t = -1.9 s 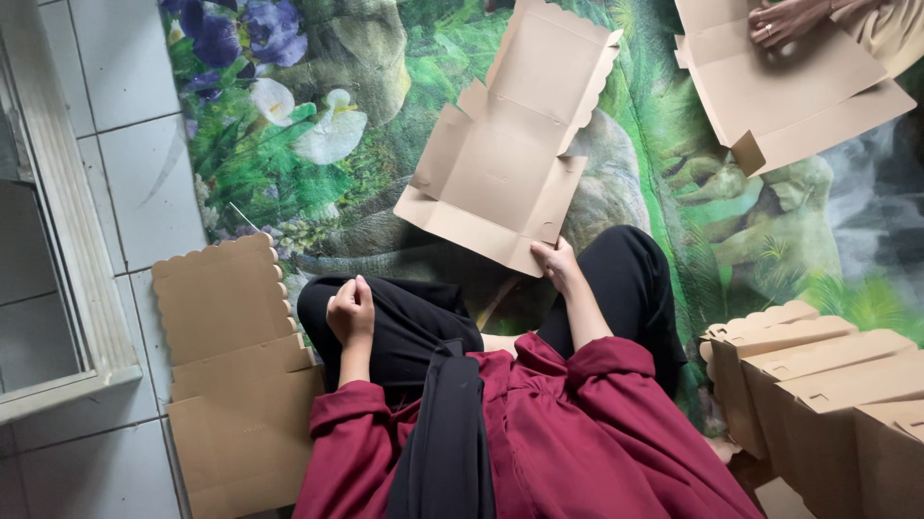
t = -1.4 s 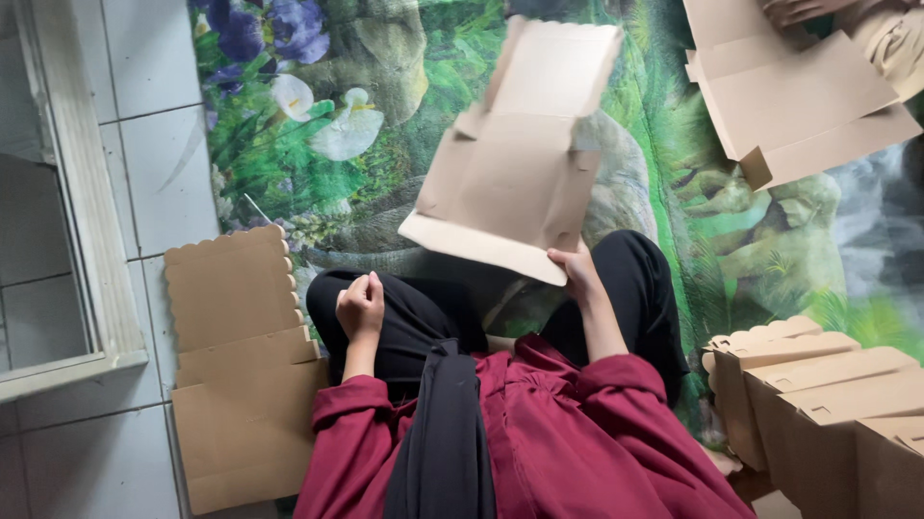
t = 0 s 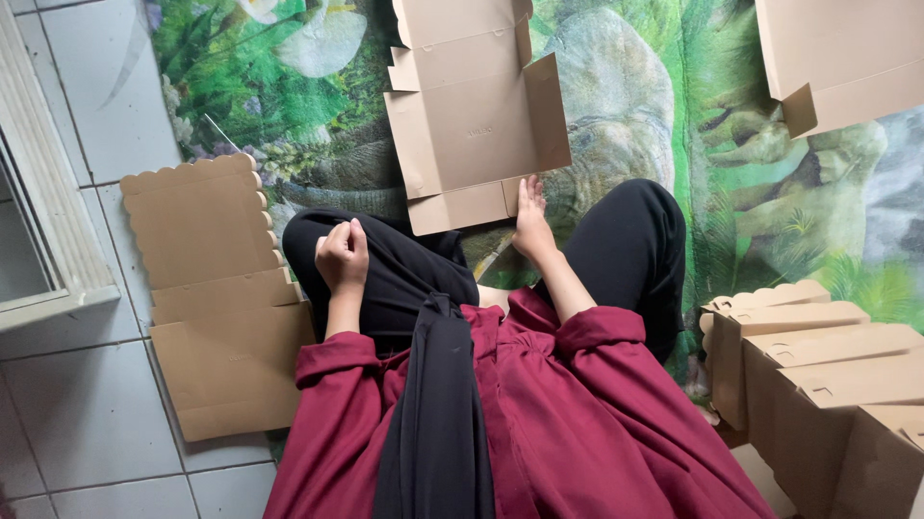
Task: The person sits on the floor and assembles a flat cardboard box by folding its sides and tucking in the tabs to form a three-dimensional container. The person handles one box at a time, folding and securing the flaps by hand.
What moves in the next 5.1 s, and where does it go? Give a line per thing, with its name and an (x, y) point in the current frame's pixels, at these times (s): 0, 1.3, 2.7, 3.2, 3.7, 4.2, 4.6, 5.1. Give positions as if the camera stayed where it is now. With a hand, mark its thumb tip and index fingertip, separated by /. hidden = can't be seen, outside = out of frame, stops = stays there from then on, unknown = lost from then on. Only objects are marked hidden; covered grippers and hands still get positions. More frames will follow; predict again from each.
brown cardboard box with scalloped lid: (471, 87) (463, 89) (463, 89) (465, 91) (467, 94) (465, 92) (459, 92) (449, 91)
left hand: (354, 221)/(354, 248) (453, 215)/(442, 220) (447, 217)/(457, 230) (446, 216)/(457, 229) (446, 215)/(456, 228) (446, 217)/(455, 229) (439, 215)/(448, 226) (460, 231)/(439, 214)
right hand: (530, 236)/(524, 180) (465, 251)/(462, 221) (495, 242)/(476, 213) (495, 254)/(479, 231) (492, 257)/(481, 237) (486, 245)/(471, 220) (531, 210)/(535, 193) (549, 195)/(557, 189)

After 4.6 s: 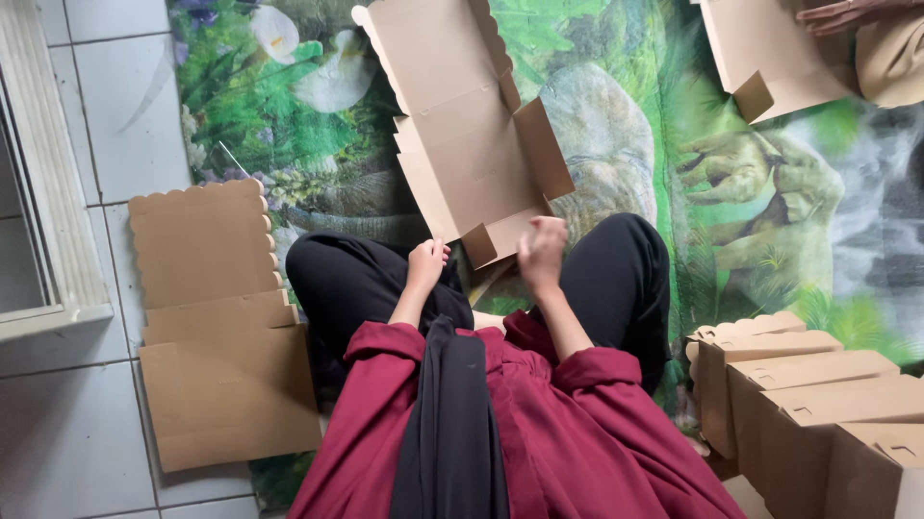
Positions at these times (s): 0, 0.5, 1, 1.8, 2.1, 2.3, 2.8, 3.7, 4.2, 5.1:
brown cardboard box with scalloped lid: (462, 130) (453, 127) (452, 133) (452, 146) (456, 153) (455, 152) (453, 155) (456, 163) stops
left hand: (439, 241)/(447, 251) (460, 255)/(441, 238) (435, 250)/(432, 237) (416, 252)/(400, 244) (422, 251)/(402, 233) (432, 249)/(421, 242) (434, 250)/(422, 242) (435, 259)/(427, 248) (434, 257)/(426, 248) (462, 262)/(484, 245)
right hand: (527, 238)/(530, 221) (543, 224)/(550, 220) (531, 233)/(543, 215) (450, 271)/(452, 261) (460, 271)/(459, 260) (461, 256)/(459, 249) (449, 254)/(446, 247) (445, 275)/(449, 266) (451, 268)/(451, 267) (486, 271)/(485, 263)

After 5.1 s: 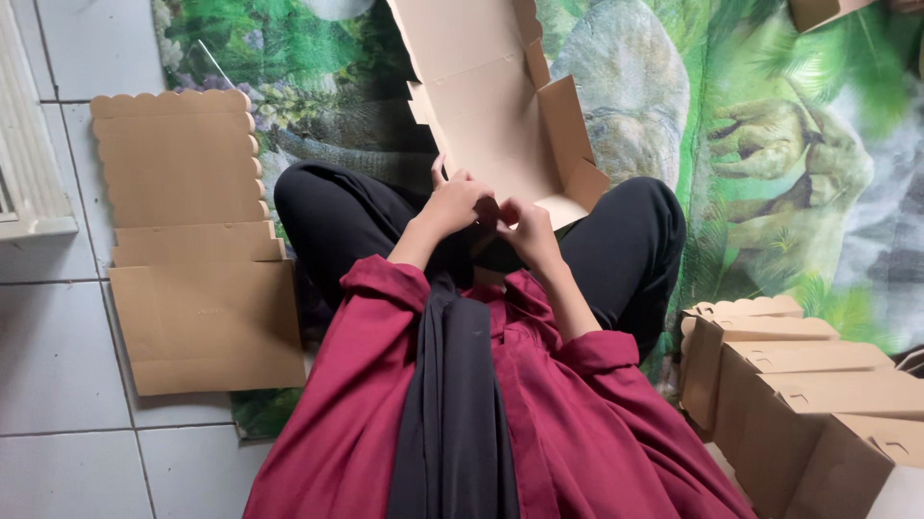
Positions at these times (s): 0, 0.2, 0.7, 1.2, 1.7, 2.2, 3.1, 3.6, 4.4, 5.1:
left hand: (471, 213)/(496, 196) (476, 216)/(497, 201) (476, 215)/(493, 198) (474, 212)/(490, 200) (469, 210)/(484, 197) (448, 193)/(415, 174) (460, 216)/(449, 209) (471, 204)/(457, 198) (458, 212)/(443, 214) (435, 216)/(428, 210)
right hand: (497, 225)/(497, 216) (501, 225)/(504, 220) (503, 218)/(501, 215) (496, 227)/(499, 217) (499, 222)/(496, 213) (489, 212)/(488, 201) (470, 219)/(469, 205) (466, 204)/(470, 196) (456, 205)/(461, 202) (448, 204)/(447, 200)

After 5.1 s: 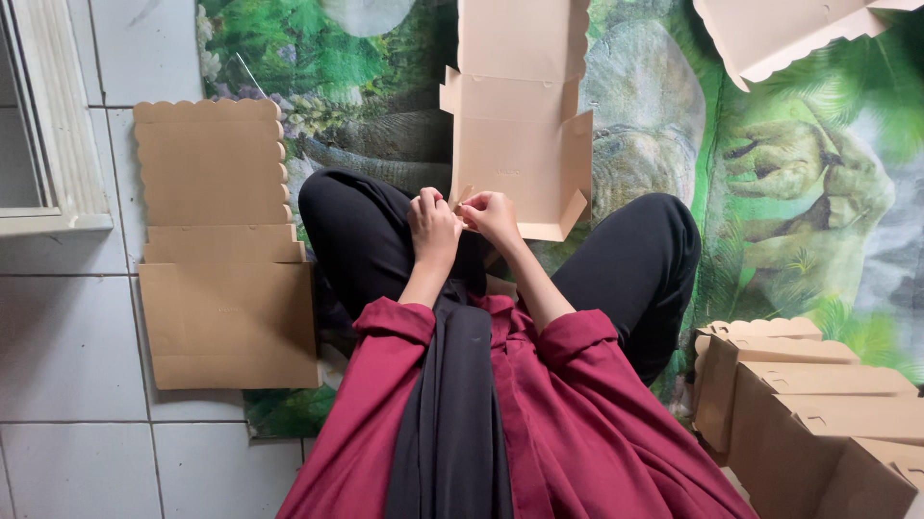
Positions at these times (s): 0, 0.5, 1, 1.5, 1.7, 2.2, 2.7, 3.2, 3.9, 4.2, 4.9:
left hand: (450, 221)/(444, 215) (442, 195)/(439, 193) (435, 188)/(426, 193) (443, 209)/(424, 182) (440, 205)/(432, 197) (459, 210)/(434, 182) (543, 228)/(540, 224) (528, 225)/(529, 215) stops
right hand: (463, 210)/(462, 206) (454, 202)/(454, 197) (444, 194)/(446, 189) (446, 203)/(448, 200) (447, 205)/(447, 200) (589, 222)/(591, 195) (557, 221)/(563, 212) (555, 223)/(554, 217) (536, 222)/(548, 214) (530, 221)/(543, 216) (530, 224)/(541, 216)

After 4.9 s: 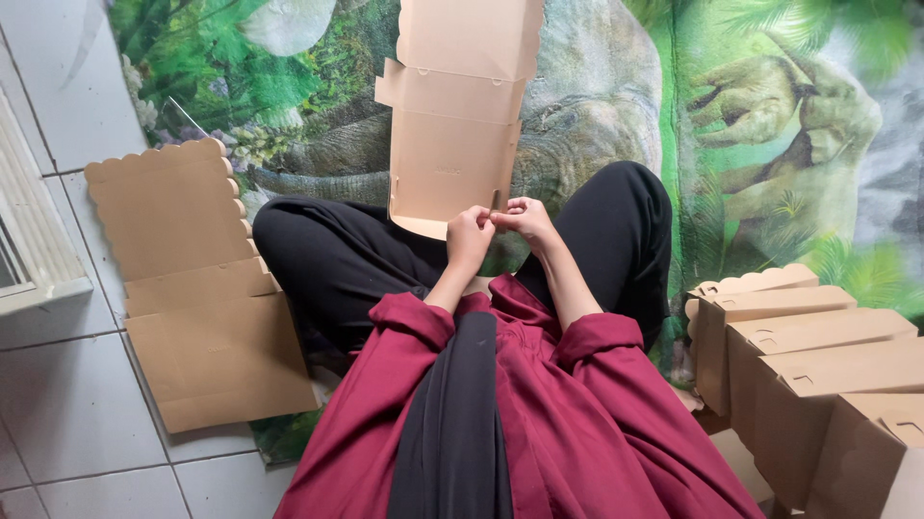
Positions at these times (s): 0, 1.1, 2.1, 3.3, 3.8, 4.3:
right hand: (488, 218)/(501, 208) (490, 217)/(504, 206) (491, 217)/(505, 207) (487, 218)/(485, 213) stops

